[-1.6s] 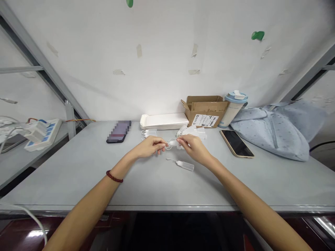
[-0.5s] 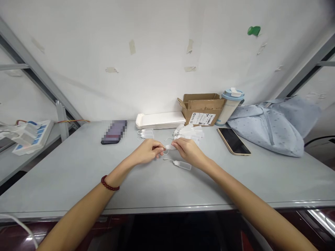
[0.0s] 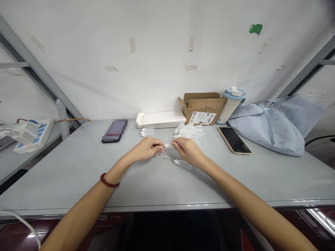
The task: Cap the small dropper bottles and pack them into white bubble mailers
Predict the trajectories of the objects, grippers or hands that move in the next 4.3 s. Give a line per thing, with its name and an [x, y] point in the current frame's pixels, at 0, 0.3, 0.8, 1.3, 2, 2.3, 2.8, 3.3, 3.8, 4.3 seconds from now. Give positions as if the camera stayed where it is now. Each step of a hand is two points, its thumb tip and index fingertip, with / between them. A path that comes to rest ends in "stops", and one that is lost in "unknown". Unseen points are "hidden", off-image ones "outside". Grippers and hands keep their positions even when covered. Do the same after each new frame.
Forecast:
small clear dropper bottle: [171, 146] [170, 143] [169, 146] [169, 147] [142, 140] [146, 139] stops
small clear dropper bottle: [183, 164] [183, 164] [183, 164] [183, 164] [182, 164] [182, 164] [177, 152] [177, 143] [174, 144] [173, 145]
left hand: [163, 148]/[165, 153] [162, 145]/[163, 145] [162, 146]/[161, 150] [162, 146]/[161, 151] [137, 135]/[134, 139] [140, 138]/[137, 141] [138, 136]/[136, 138] [155, 137]/[156, 141] [164, 145]/[164, 149] [164, 146]/[164, 149]
right hand: [172, 142]/[171, 146] [174, 139]/[172, 145] [172, 143]/[171, 149] [171, 143]/[172, 152] [177, 170]/[176, 158] [183, 171]/[178, 162] [177, 156]/[173, 154] [175, 146]/[171, 143] [172, 146]/[168, 145] [171, 146]/[168, 147]

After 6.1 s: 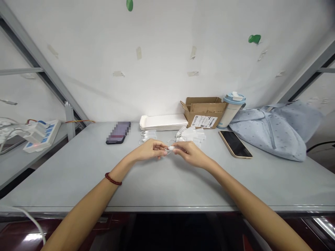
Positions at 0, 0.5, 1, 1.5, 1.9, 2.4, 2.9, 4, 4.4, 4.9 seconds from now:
small clear dropper bottle: [175, 149] [175, 151] [176, 147] [175, 149] [169, 149] [148, 141] [149, 144] [150, 144] [150, 144] hidden
small clear dropper bottle: hidden hidden hidden hidden hidden hidden hidden [182, 146] [181, 144] [173, 142]
left hand: [169, 153]/[170, 152] [170, 152]/[167, 156] [169, 144]/[167, 152] [169, 149]/[166, 153] [162, 147]/[159, 151] [141, 139]/[138, 143] [144, 145]/[139, 148] [144, 141]/[139, 144] [150, 138]/[146, 144] [162, 144]/[160, 149]
right hand: [173, 149]/[170, 151] [174, 152]/[170, 155] [174, 148]/[169, 149] [173, 150]/[170, 152] [171, 150]/[169, 149] [178, 147]/[175, 141] [175, 149]/[174, 147] [179, 148]/[184, 153] [180, 141]/[182, 146] [176, 140]/[177, 147]

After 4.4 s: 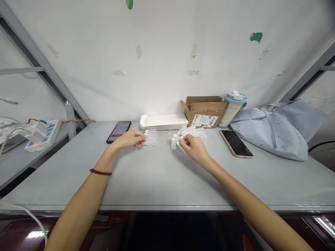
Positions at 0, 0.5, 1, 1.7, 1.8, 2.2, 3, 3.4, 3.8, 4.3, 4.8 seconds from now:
small clear dropper bottle: [182, 144] [173, 141] [174, 140] [172, 142] [172, 142] [172, 142] [171, 144] [170, 145] [170, 143] [170, 147] [159, 147]
left hand: [150, 137]/[146, 143] [162, 144]/[160, 149] [161, 147]/[161, 149] [162, 142]/[161, 147] [162, 142]/[161, 147] [162, 142]/[159, 148] [165, 144]/[160, 149] [164, 144]/[161, 149] [162, 142]/[159, 147] [164, 148]/[160, 152] [151, 146]/[148, 149]
right hand: [180, 141]/[183, 145] [177, 140]/[178, 146] [179, 138]/[180, 145] [177, 139]/[177, 146] [177, 139]/[177, 146] [176, 140]/[177, 148] [174, 143]/[176, 152] [172, 145]/[172, 150] [173, 144]/[171, 146] [173, 147]/[171, 146] [175, 150]/[173, 144]

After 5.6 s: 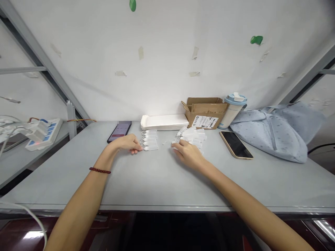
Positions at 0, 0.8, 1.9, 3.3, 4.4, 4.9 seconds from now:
left hand: [145, 151]/[139, 152] [162, 141]/[165, 140] [164, 144]/[161, 147] [165, 147]/[163, 149] [165, 149]/[164, 151] [161, 142]/[160, 147]
right hand: [176, 150]/[173, 148] [179, 139]/[177, 141] [183, 134]/[185, 141] [178, 138]/[180, 145] [176, 140]/[178, 148] [177, 140]/[177, 143]

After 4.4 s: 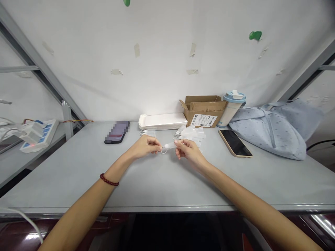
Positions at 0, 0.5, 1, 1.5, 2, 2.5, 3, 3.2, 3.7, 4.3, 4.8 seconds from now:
small clear dropper bottle: [171, 146] [171, 142] [169, 143] [170, 141] [166, 147] [151, 152] stops
small clear dropper bottle: hidden hidden hidden hidden hidden hidden [184, 142] [184, 143] [177, 144] [176, 143] [175, 147]
left hand: [164, 149]/[162, 151] [159, 142]/[159, 147] [161, 147]/[159, 151] [159, 143]/[158, 146] [157, 151]/[157, 153] [142, 153]/[139, 155] [143, 150]/[137, 153] [145, 146]/[138, 151] [157, 141]/[158, 139] [165, 149]/[165, 151] [166, 145]/[164, 150]
right hand: [174, 140]/[177, 147] [175, 139]/[176, 142] [174, 138]/[176, 144] [176, 138]/[177, 143] [170, 143]/[171, 147] [169, 150]/[169, 149] [182, 143]/[179, 141] [182, 145]/[181, 142] [175, 145]/[175, 146] [176, 139]/[177, 148] [173, 141]/[177, 151]

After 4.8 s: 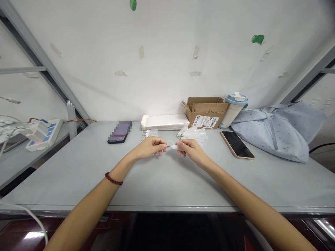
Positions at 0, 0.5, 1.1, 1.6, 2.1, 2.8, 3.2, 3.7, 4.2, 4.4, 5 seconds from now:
small clear dropper bottle: [177, 147] [177, 147] [177, 149] [176, 150] [177, 148] [177, 147] [178, 148] [153, 126] [152, 134] stops
left hand: [169, 146]/[167, 150] [170, 146]/[167, 150] [170, 149]/[168, 154] [170, 151]/[168, 156] [171, 150]/[168, 155] [169, 147]/[167, 152] [170, 148]/[168, 152] [147, 129]/[145, 133] [147, 135]/[145, 138] [144, 134]/[144, 135] [146, 133]/[146, 134]
right hand: [176, 142]/[180, 152] [176, 141]/[180, 151] [175, 144]/[181, 153] [175, 145]/[181, 155] [175, 143]/[181, 153] [176, 140]/[183, 150] [176, 141]/[181, 151] [185, 136]/[185, 138] [189, 140]/[188, 141] [190, 140]/[188, 138] [191, 138]/[188, 133]

